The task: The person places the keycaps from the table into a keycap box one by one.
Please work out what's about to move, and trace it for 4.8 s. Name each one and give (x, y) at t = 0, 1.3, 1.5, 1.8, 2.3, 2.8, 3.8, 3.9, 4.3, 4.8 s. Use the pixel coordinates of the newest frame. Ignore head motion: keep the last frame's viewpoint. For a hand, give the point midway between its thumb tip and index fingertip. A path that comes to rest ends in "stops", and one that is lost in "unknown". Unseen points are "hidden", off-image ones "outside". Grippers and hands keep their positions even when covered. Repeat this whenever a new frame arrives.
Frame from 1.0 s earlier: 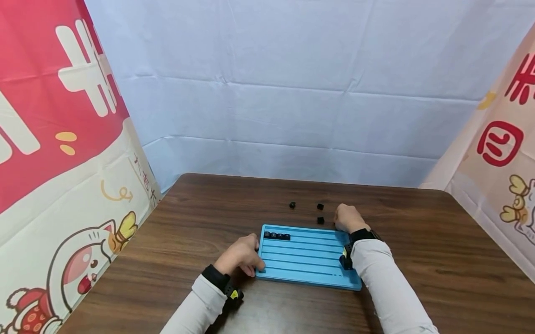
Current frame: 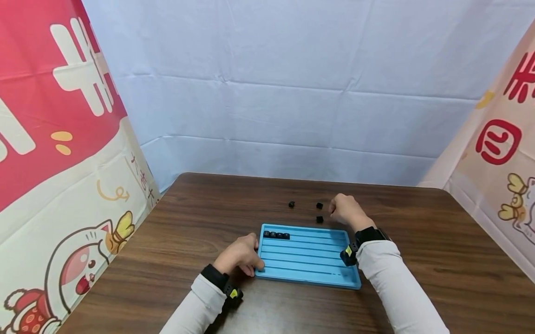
black keycap: hidden (324, 214) (324, 217) (325, 217) (323, 216) (317, 217) (315, 221) (313, 222) (307, 225) (298, 232)
right hand: (337, 214) (330, 213) (329, 216) (329, 218) (329, 218) (324, 218) (322, 222) (320, 222) (314, 226) (305, 232)

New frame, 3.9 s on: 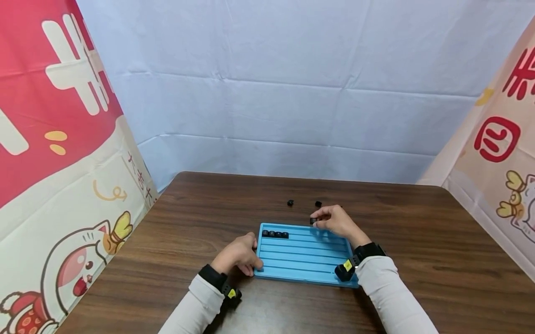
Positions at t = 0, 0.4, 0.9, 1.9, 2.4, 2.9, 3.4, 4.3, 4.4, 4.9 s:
black keycap: (313, 221) (306, 224) (298, 231) (292, 236) stops
right hand: (320, 221) (313, 225) (305, 230) (300, 236) (299, 236) (299, 236) (299, 234) (303, 226) (303, 227) (301, 221)

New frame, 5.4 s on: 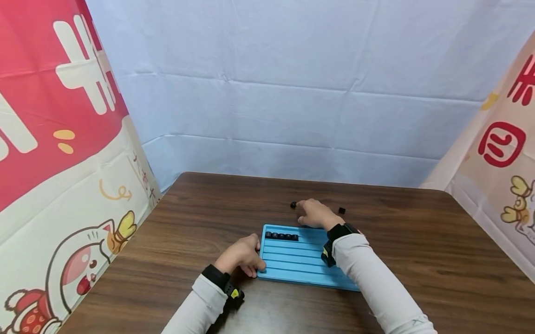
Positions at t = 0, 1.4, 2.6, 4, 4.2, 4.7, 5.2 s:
right hand: (304, 211) (297, 203) (301, 208) (293, 205) (295, 205) (294, 206) (297, 213)

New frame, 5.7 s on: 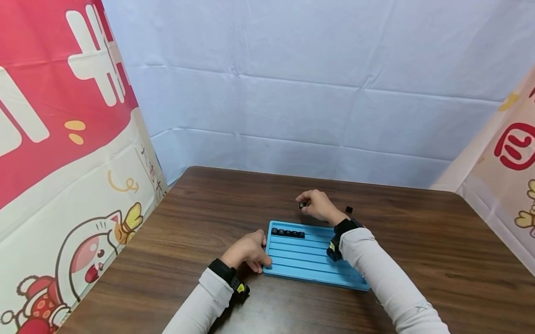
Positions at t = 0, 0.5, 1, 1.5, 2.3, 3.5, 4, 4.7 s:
black keycap: (302, 205) (301, 203) (301, 206) (305, 216) (309, 232) (307, 235) stops
right hand: (306, 206) (306, 205) (307, 209) (312, 218) (316, 233) (314, 237) (318, 234) (320, 232)

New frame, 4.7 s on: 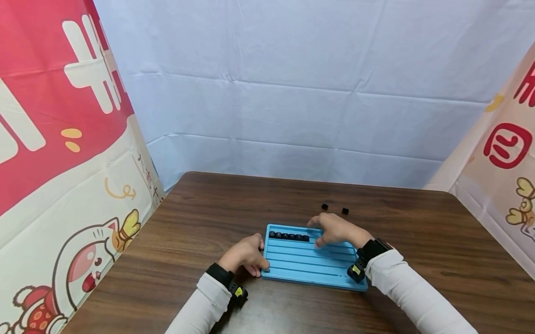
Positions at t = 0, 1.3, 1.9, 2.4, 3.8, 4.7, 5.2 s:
right hand: (316, 234) (322, 221) (325, 221) (329, 224) (332, 223) (334, 215) (332, 218)

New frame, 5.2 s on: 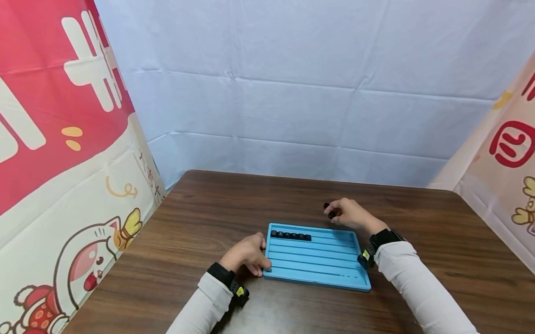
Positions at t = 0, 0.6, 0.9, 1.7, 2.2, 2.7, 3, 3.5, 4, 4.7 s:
black keycap: (332, 214) (332, 215) (331, 216) (328, 215) (325, 216) (325, 217) (323, 218) (318, 227) (313, 236) (313, 238)
right hand: (335, 217) (337, 217) (338, 217) (334, 217) (331, 218) (331, 218) (330, 220) (325, 229) (321, 237) (321, 239)

